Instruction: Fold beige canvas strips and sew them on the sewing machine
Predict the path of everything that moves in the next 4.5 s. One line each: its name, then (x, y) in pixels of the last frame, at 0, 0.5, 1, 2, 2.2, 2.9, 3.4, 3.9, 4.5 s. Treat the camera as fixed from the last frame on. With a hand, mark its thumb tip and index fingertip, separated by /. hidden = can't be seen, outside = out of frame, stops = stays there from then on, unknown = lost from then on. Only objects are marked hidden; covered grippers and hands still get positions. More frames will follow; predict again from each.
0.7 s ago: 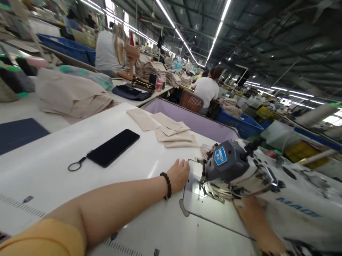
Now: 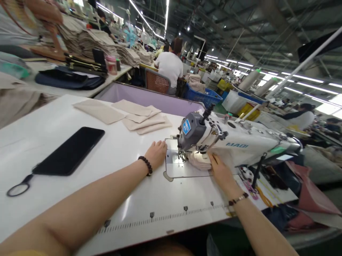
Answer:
stack of beige canvas pieces: (202, 158) (212, 166) (216, 169) (219, 166) stops
beige canvas strip: hidden (216, 163) (221, 165) (211, 191) (192, 193) (175, 202) (166, 183) (166, 183) (164, 187)
left hand: (164, 150)/(167, 147) (164, 151)/(169, 149) (192, 181)/(195, 178) (190, 209)/(195, 216) (168, 200)/(169, 205) (143, 218)/(156, 207) (147, 190)/(147, 194) (139, 191)/(135, 169) (137, 193)/(138, 186)
right hand: (217, 165)/(209, 155) (223, 178)/(215, 165) (232, 185)/(224, 179) (231, 228)/(221, 227) (207, 240)/(206, 209) (200, 201)/(191, 196) (192, 187)/(189, 171) (189, 187)/(183, 182) (187, 185)/(182, 183)

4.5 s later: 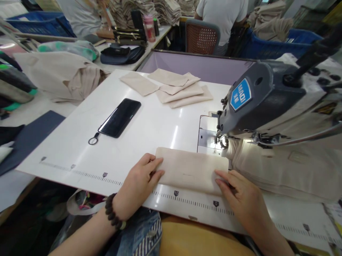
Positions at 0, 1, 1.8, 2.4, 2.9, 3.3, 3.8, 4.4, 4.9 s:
beige canvas strip: (191, 171) (189, 169) (194, 170) (189, 167) (202, 156) (205, 140) (206, 134) stops
left hand: (161, 168)/(164, 160) (163, 165)/(163, 158) (168, 170)/(181, 163) (181, 172)/(174, 148) (205, 164)/(201, 150) (211, 152)/(211, 144) (214, 151)/(213, 138) (214, 149)/(212, 137) (214, 153)/(213, 151)
right hand: (220, 179)/(215, 173) (220, 178)/(214, 170) (220, 174)/(214, 164) (200, 181)/(197, 165) (219, 173)/(209, 168) (226, 167)/(218, 158) (228, 161)/(216, 155) (227, 161)/(217, 152) (226, 162)/(217, 158)

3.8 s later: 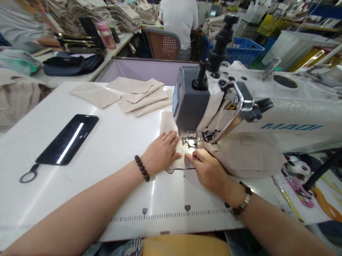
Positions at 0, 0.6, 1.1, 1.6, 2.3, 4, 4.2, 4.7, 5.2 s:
beige canvas strip: (172, 139) (173, 137) (173, 137) (170, 130) (169, 124) (152, 137) (152, 136) (144, 137) (141, 127)
left hand: (182, 155)/(181, 142) (182, 152)/(179, 141) (181, 157)/(181, 154) (181, 154)/(182, 158) (181, 147)/(182, 148) (181, 148)/(183, 150) (180, 146)/(184, 146) (161, 145)/(174, 139) (133, 120)/(137, 101)
right hand: (194, 161)/(185, 158) (195, 162)/(185, 155) (194, 163)/(186, 161) (194, 161)/(185, 154) (195, 160)/(185, 156) (194, 160)/(185, 152) (195, 160)/(184, 152) (190, 152)/(185, 156) (189, 158)/(187, 159)

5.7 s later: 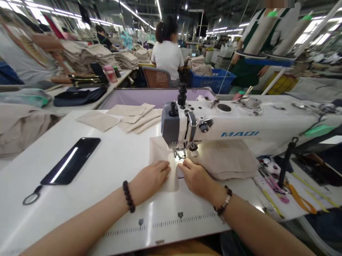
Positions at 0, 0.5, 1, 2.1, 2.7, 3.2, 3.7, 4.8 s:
beige canvas strip: (163, 161) (165, 154) (165, 153) (164, 147) (162, 141) (162, 141) (146, 180) (149, 153)
left hand: (168, 175)/(171, 172) (172, 167)/(174, 163) (172, 165)/(173, 163) (173, 166)/(175, 165) (173, 159)/(173, 162) (172, 159)/(173, 160) (174, 183)/(174, 183) (172, 159)/(176, 161)
right hand: (186, 172)/(179, 172) (184, 173)/(178, 171) (184, 171)/(177, 166) (184, 170)/(177, 163) (185, 169)/(177, 163) (185, 169)/(177, 164) (186, 175)/(180, 177) (186, 170)/(177, 162)

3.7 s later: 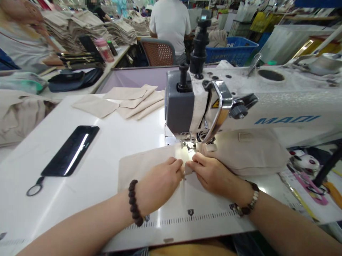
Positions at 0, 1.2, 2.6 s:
beige canvas strip: (151, 171) (151, 141) (140, 120)
left hand: (182, 177)/(182, 177) (179, 150)/(183, 152) unknown
right hand: (196, 169)/(189, 170) (196, 162)/(185, 153) unknown

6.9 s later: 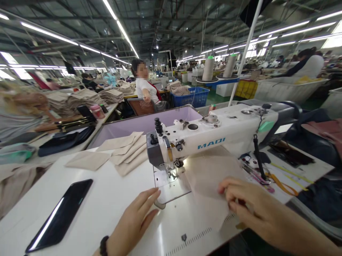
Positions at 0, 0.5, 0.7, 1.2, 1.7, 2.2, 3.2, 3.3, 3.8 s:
beige canvas strip: (213, 185) (175, 240) (163, 240) (150, 215) (154, 223) (157, 213) (156, 217) (157, 218) (157, 223)
left hand: (156, 208)/(162, 193) (148, 246)/(163, 242) (130, 254)/(146, 239) (121, 238)/(134, 228) (126, 248)/(135, 231) (122, 243)/(130, 250) (116, 240)/(122, 222) (117, 242)/(124, 229) (113, 249)/(122, 236)
right hand: (230, 200)/(234, 211) (206, 199)/(197, 186) (196, 184)/(189, 171) (195, 212)/(185, 184) (180, 211)/(178, 216) (179, 207)/(178, 191) (175, 205)/(173, 202) (175, 206)/(174, 203) (175, 208)/(175, 204)

